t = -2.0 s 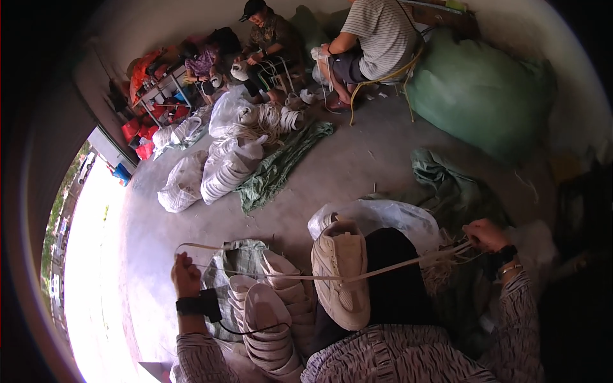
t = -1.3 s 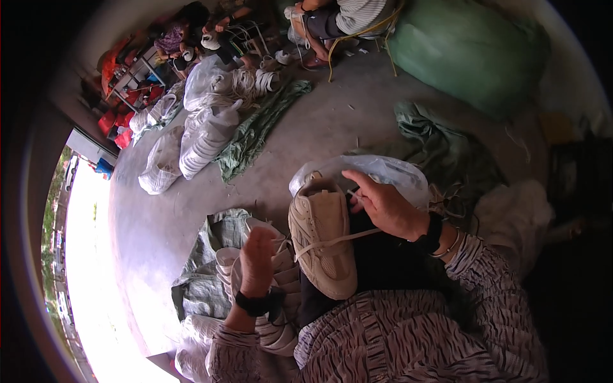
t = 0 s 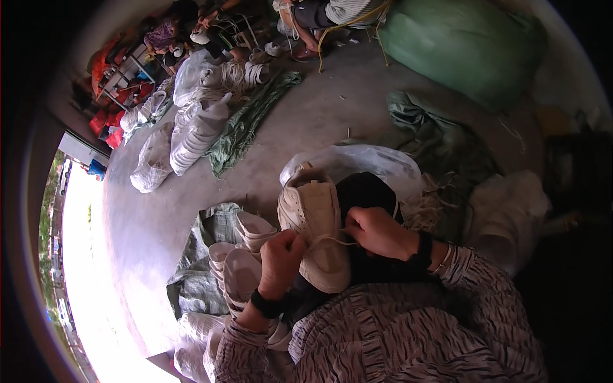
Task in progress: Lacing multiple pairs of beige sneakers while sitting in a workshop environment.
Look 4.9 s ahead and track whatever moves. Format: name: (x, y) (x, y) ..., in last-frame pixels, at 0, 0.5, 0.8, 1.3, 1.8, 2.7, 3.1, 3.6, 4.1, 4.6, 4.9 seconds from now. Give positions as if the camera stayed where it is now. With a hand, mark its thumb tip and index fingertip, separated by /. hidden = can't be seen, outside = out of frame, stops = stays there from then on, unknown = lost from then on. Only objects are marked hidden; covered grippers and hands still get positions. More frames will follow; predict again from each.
beige sneaker: (314, 232) (316, 229) (317, 229) (320, 228) (319, 240) (331, 234) (330, 231) (334, 236) (316, 231) (316, 231) (316, 226)
beige flat shoelace: (326, 239) (326, 237) (327, 239) (323, 238) (316, 243) (345, 232) (338, 232) (327, 231) (317, 230) (320, 232) (348, 222)
left hand: (299, 241)/(302, 248) (304, 238)/(302, 240) (306, 239)/(305, 239) (308, 238)/(306, 235) (307, 233)/(313, 220) (347, 206)/(342, 197) (356, 219)/(349, 203) (337, 201)/(335, 196) (153, 210)/(157, 208) (209, 228)/(208, 218) (331, 259)/(339, 255)
right hand: (350, 228)/(354, 229) (345, 223)/(351, 223) (348, 225)/(354, 229) (344, 234)/(342, 228) (342, 231)/(330, 222) (360, 228)/(343, 219) (356, 226)/(352, 220) (351, 230)/(349, 224) (441, 136)/(436, 143) (403, 176)/(403, 181) (363, 269)/(362, 263)

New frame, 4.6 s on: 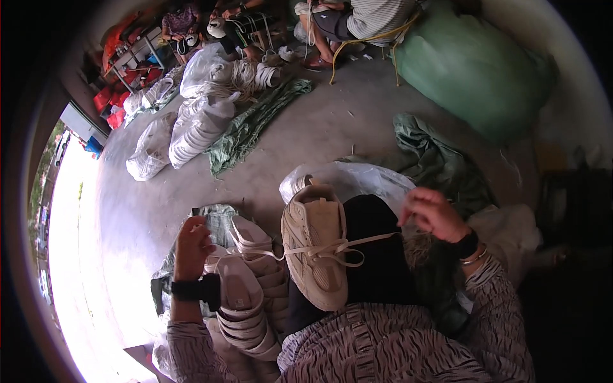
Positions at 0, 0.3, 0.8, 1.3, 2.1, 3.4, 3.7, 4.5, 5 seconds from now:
beige flat shoelace: (321, 250) (350, 243) (335, 246) (331, 244) (317, 246) (306, 245) (309, 246) (319, 250) (320, 249)
left hand: (205, 230)/(206, 220) (330, 279)/(339, 275) (306, 249)/(309, 243) (301, 262)/(294, 244) (253, 214)/(259, 213) (197, 229)/(203, 223) (167, 230)/(170, 219) (245, 253)/(245, 236) (294, 253)/(296, 258)
right hand: (409, 203)/(408, 208) (359, 290)/(358, 284) (356, 234)/(360, 231) (405, 209)/(403, 205) (353, 246)/(350, 242) (342, 250)/(339, 245) (350, 263)/(347, 260) (395, 227)/(389, 210) (349, 238)/(351, 233)

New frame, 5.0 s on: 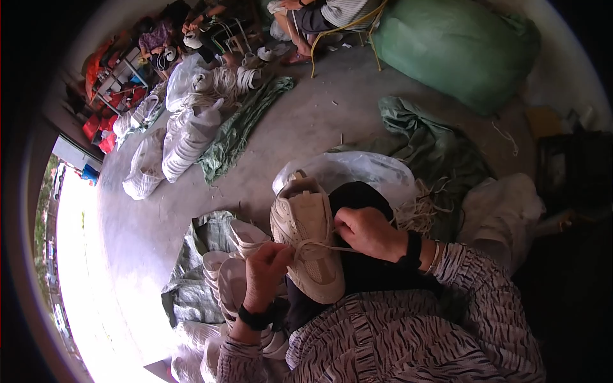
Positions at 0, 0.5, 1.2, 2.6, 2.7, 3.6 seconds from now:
beige flat shoelace: (312, 243) (314, 245) (315, 247) (340, 199) (314, 231) (312, 238)
left hand: (287, 250)/(290, 255) (292, 247)/(295, 255) (323, 235)/(332, 206) (309, 196)/(322, 207) (246, 193)/(263, 199) (280, 264)/(276, 264)
right hand: (340, 228)/(341, 223) (343, 234)/(337, 230) (340, 231)/(343, 229) (365, 155)/(362, 168) (407, 138)/(401, 146) (348, 207)/(349, 213)

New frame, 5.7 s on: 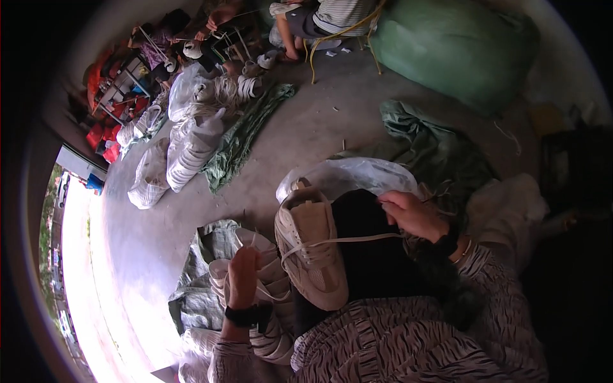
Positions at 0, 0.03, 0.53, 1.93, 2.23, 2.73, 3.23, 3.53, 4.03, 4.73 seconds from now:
beige sneaker: (311, 250) (311, 250) (310, 252) (313, 252) (315, 256) (313, 255) (303, 267) (311, 250) stops
beige flat shoelace: (317, 243) (318, 243) (315, 247) (311, 249) (317, 249) (319, 247) (372, 231) (392, 225) (321, 237) (320, 239)
left hand: (251, 254)/(257, 258) (256, 251)/(261, 255) (289, 254)/(293, 256) (295, 246)/(294, 242) (294, 252)/(294, 240) (289, 221)/(290, 229) (276, 218)/(283, 216) (279, 233)/(290, 228) (153, 264)/(159, 257) (280, 257)/(296, 247)
right hand: (385, 206)/(379, 203) (377, 209)/(370, 205) (340, 234)/(341, 230) (336, 236)/(333, 228) (330, 241)/(327, 234) (309, 212)/(311, 213) (280, 241)/(284, 243) (311, 249)/(315, 245) (489, 150)/(492, 157) (341, 214)/(342, 221)

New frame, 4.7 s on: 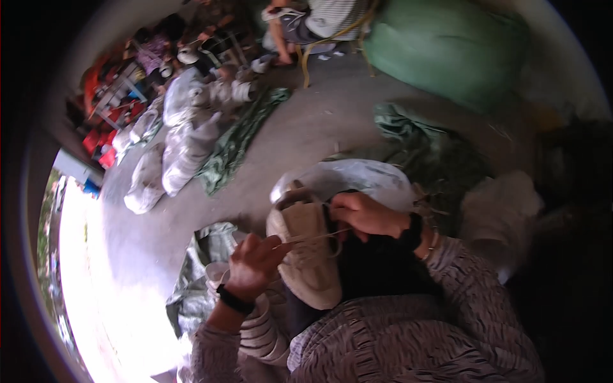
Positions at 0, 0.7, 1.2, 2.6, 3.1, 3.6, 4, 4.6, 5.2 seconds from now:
left hand: (271, 257)/(286, 247) (282, 250)/(280, 246) (282, 259)/(273, 256) (227, 259)/(231, 258) (292, 253)/(293, 239) (289, 247)/(287, 246) (263, 247)/(269, 242) (282, 255)/(280, 257) (282, 241)/(279, 241)
right hand: (330, 213)/(331, 220) (337, 207)/(334, 204) (335, 245)/(333, 249) (389, 204)/(387, 207) (333, 236)/(328, 231) (333, 234)/(332, 228) (329, 230)/(332, 225) (327, 229)/(327, 225) (327, 226)/(323, 221)

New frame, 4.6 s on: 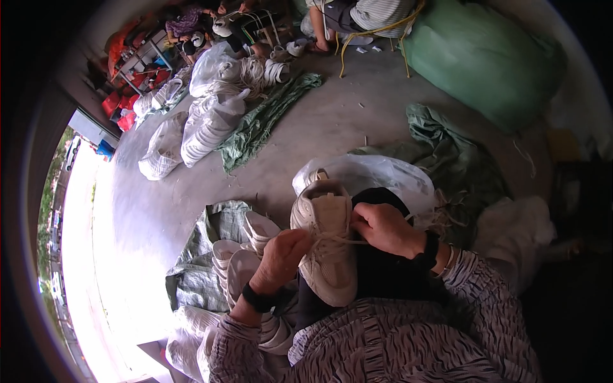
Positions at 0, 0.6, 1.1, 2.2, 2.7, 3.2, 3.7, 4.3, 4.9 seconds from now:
beige flat shoelace: (330, 239) (328, 237) (326, 242) (357, 231) (351, 240) (348, 239) (360, 241) (358, 242) (365, 236)
left hand: (306, 243)/(303, 244) (309, 228)/(305, 228) (338, 230)/(338, 210) (317, 220)/(330, 211) (315, 228)/(325, 218) (309, 232)/(314, 220) (329, 231)/(341, 202) (330, 225)/(345, 204) (337, 225)/(337, 209)
right hand: (356, 223)/(357, 219) (358, 220)/(355, 214) (363, 226)/(353, 222) (370, 191)/(365, 195) (367, 207)/(358, 208) (368, 203)/(360, 205) (364, 203)/(355, 205) (359, 208)/(351, 208) (378, 185)/(374, 183)

